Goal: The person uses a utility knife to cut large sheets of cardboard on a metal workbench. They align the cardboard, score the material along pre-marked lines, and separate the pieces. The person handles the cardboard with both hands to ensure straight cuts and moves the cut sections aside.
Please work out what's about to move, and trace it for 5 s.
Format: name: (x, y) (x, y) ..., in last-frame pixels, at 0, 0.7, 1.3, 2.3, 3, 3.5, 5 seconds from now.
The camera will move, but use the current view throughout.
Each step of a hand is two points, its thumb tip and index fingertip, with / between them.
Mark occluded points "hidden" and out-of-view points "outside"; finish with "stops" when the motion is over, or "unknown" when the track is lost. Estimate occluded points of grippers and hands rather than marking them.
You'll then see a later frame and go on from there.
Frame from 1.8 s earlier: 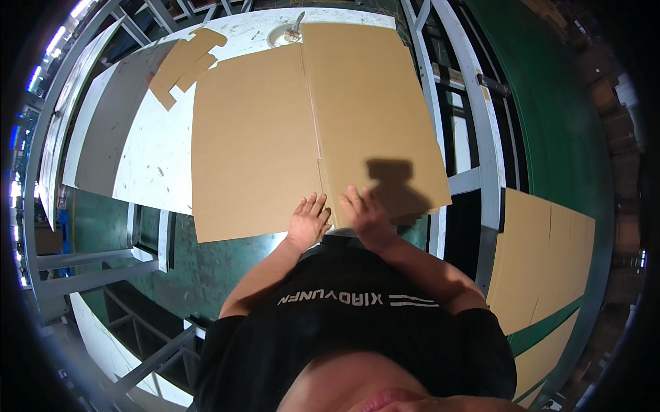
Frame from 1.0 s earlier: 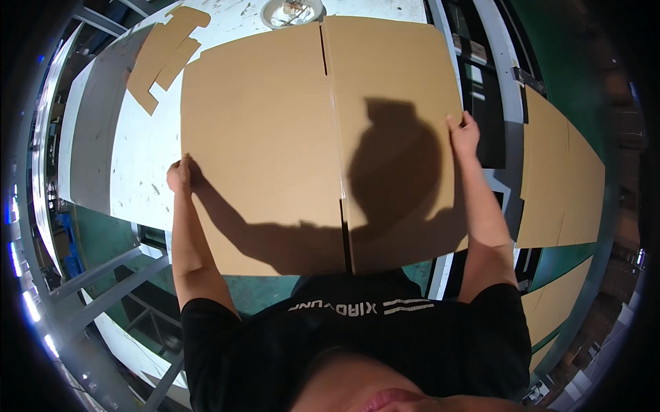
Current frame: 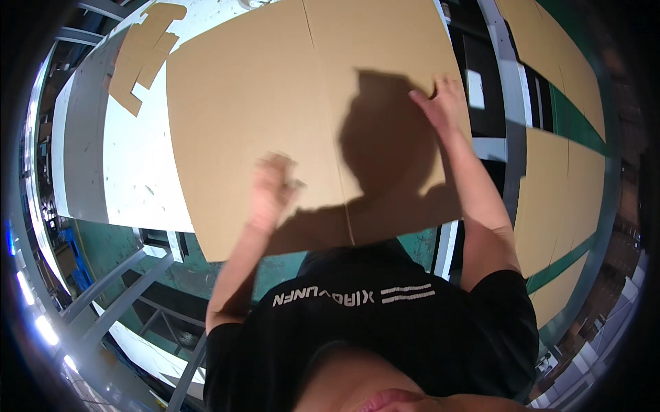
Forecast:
large brown cardboard box blank: (315, 124) (305, 96) (267, 116) (267, 116) hidden hidden hidden
large brown cardboard box blank: (559, 201) (559, 201) (583, 109) (546, 208) (385, 218) (390, 161) (331, 133)
left hand: (286, 183)/(280, 164) (343, 218)/(343, 209) (313, 263)/(316, 261) (344, 235)/(347, 224) (346, 273)/(348, 262) (353, 252)/(357, 240) (186, 144)/(175, 158)
right hand: (415, 94)/(436, 75) (344, 186)/(352, 160) (532, 116)/(534, 110) unknown

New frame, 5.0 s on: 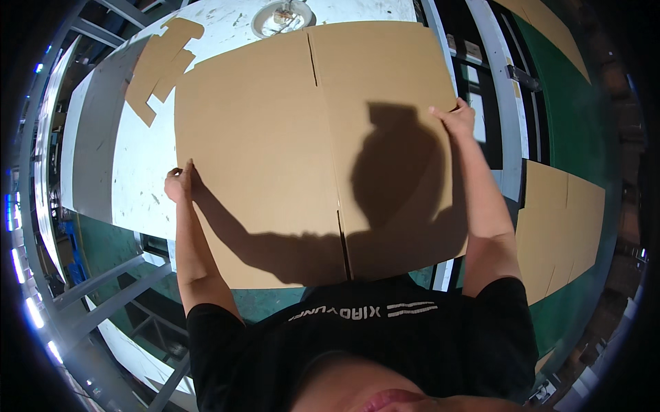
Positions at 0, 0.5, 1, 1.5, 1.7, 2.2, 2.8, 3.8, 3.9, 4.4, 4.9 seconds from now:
large brown cardboard box blank: (325, 154) (322, 150) (323, 156) (345, 153) (345, 153) (345, 153) (345, 153) hidden hidden hidden hidden
large brown cardboard box blank: (560, 229) (560, 229) (560, 229) (560, 229) (579, 206) (589, 201) (554, 132) (354, 166) (358, 169) (355, 230) (316, 182)
left hand: (192, 160)/(180, 172) (173, 160)/(180, 178) (356, 271)/(351, 243) (335, 261)/(333, 241) (320, 255)/(323, 237) (316, 255)/(318, 243) (325, 253)/(326, 239) (336, 252)/(329, 251) (338, 254)/(327, 254) (335, 268)/(336, 254) (335, 263)/(335, 249)
right hand: (434, 108)/(447, 101) (437, 99)/(445, 98) (426, 135)/(454, 117) (511, 267)/(522, 261) (515, 223)/(525, 214) (597, 237)/(595, 234) (569, 167)/(567, 159) (445, 222)/(477, 219) (494, 199)/(510, 214) (496, 244)/(511, 232) (365, 253)/(354, 240)

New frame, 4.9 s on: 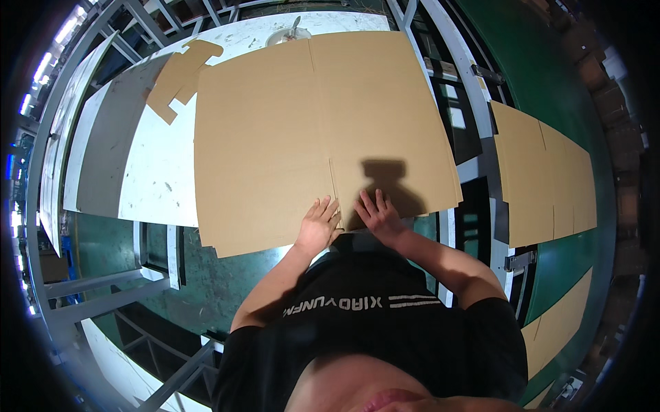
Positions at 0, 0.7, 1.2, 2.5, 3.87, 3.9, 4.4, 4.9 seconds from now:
large brown cardboard box blank: (325, 139) (323, 122) (323, 129) (347, 128) hidden hidden hidden hidden
large brown cardboard box blank: (544, 177) (544, 177) (544, 177) (546, 167) (381, 140) (363, 143) (356, 134) (342, 135)
left hand: (340, 230)/(340, 215) (188, 136)/(200, 147) (201, 145)/(193, 154) (323, 227)/(326, 207) (338, 228)/(336, 213) (339, 227)/(335, 213) (333, 230)/(327, 220) (340, 267)/(346, 247)
right hand: (368, 217)/(358, 203) (426, 73)/(423, 82) (416, 77)/(427, 81) (526, 210)/(533, 197) (390, 228)/(392, 217) (366, 235)/(368, 224) (478, 173)/(508, 181) (503, 172)/(509, 171)

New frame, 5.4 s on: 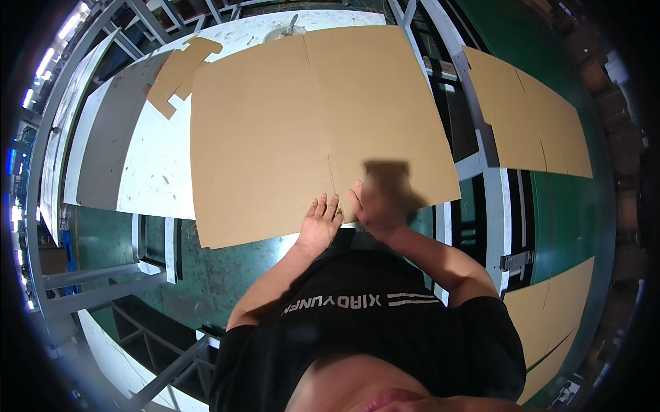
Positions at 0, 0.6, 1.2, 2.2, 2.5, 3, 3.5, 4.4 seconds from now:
large brown cardboard box blank: (322, 134) (315, 139) (318, 138) (302, 137) stops
large brown cardboard box blank: (549, 307) (549, 307) (549, 307) (515, 87) (535, 79) (534, 62) (524, 67) (464, 96)
left hand: (337, 221)/(337, 210) (209, 152)/(197, 159) (188, 134)/(190, 149) (319, 232)/(321, 221) (305, 247)/(306, 238) (316, 235)/(318, 227) (332, 226)/(334, 212) (334, 223)/(336, 207)
right hand: (361, 203)/(354, 189) (403, 101)/(419, 85) (408, 71)/(416, 74) (481, 137)/(494, 126) (499, 113)/(498, 107) (566, 105)/(567, 104) unknown

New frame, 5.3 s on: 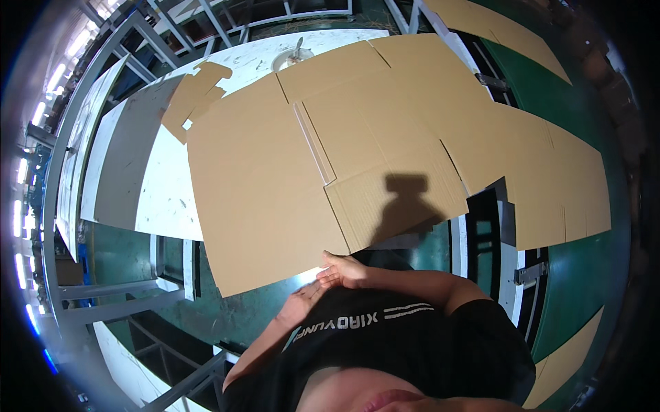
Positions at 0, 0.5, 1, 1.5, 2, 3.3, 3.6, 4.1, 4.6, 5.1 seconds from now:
large brown cardboard box blank: (325, 160) (329, 161) (326, 159) (324, 161) (326, 182) (343, 185) (338, 171) (326, 158) (284, 172) (284, 172)
large brown cardboard box blank: (552, 180) (552, 180) (552, 180) (552, 180) (552, 180) (552, 180) (552, 180) (552, 180) (529, 86) (538, 88)
left hand: (320, 295)/(325, 284) (346, 256)/(345, 238) (346, 255)/(343, 238) (340, 254)/(331, 236) (201, 181)/(199, 195) (208, 151)/(205, 165) (315, 201)/(311, 184) (354, 245)/(352, 225) (335, 250)/(335, 240) (329, 250)/(329, 253)
right hand: (324, 252)/(318, 268) (467, 190)/(471, 184) (493, 169)/(503, 151) (378, 237)/(368, 222) (400, 105)/(410, 93) (426, 105)/(434, 95) (424, 101)/(431, 93) (415, 109)/(429, 92) (494, 125)/(503, 113) (547, 129)/(551, 121)

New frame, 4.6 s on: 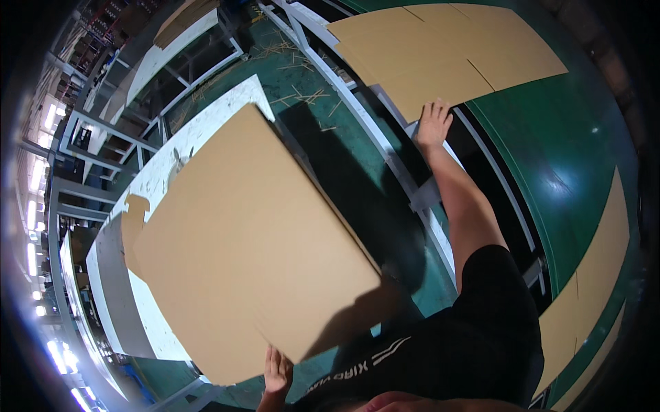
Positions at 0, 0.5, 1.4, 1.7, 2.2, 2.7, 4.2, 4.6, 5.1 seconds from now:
large brown cardboard box blank: (443, 54) (461, 44) (377, 225) outside (261, 381) (272, 342) (188, 343) (176, 301) (178, 301)
left hand: (286, 361)/(281, 354) (281, 363)/(283, 362) (292, 357)/(284, 346) (299, 345)/(288, 332) (289, 345)/(282, 334) (293, 338)/(283, 327) (191, 323)/(183, 322) (155, 300)/(168, 301) (168, 300)/(169, 303)
right hand: (422, 123)/(427, 103) (495, 114)/(497, 96) (457, 211)/(463, 185) (288, 393)/(287, 379) (276, 395)/(268, 385) (425, 259)/(419, 260) (309, 267)/(315, 230) (298, 168)/(311, 152) (303, 165)/(318, 146)

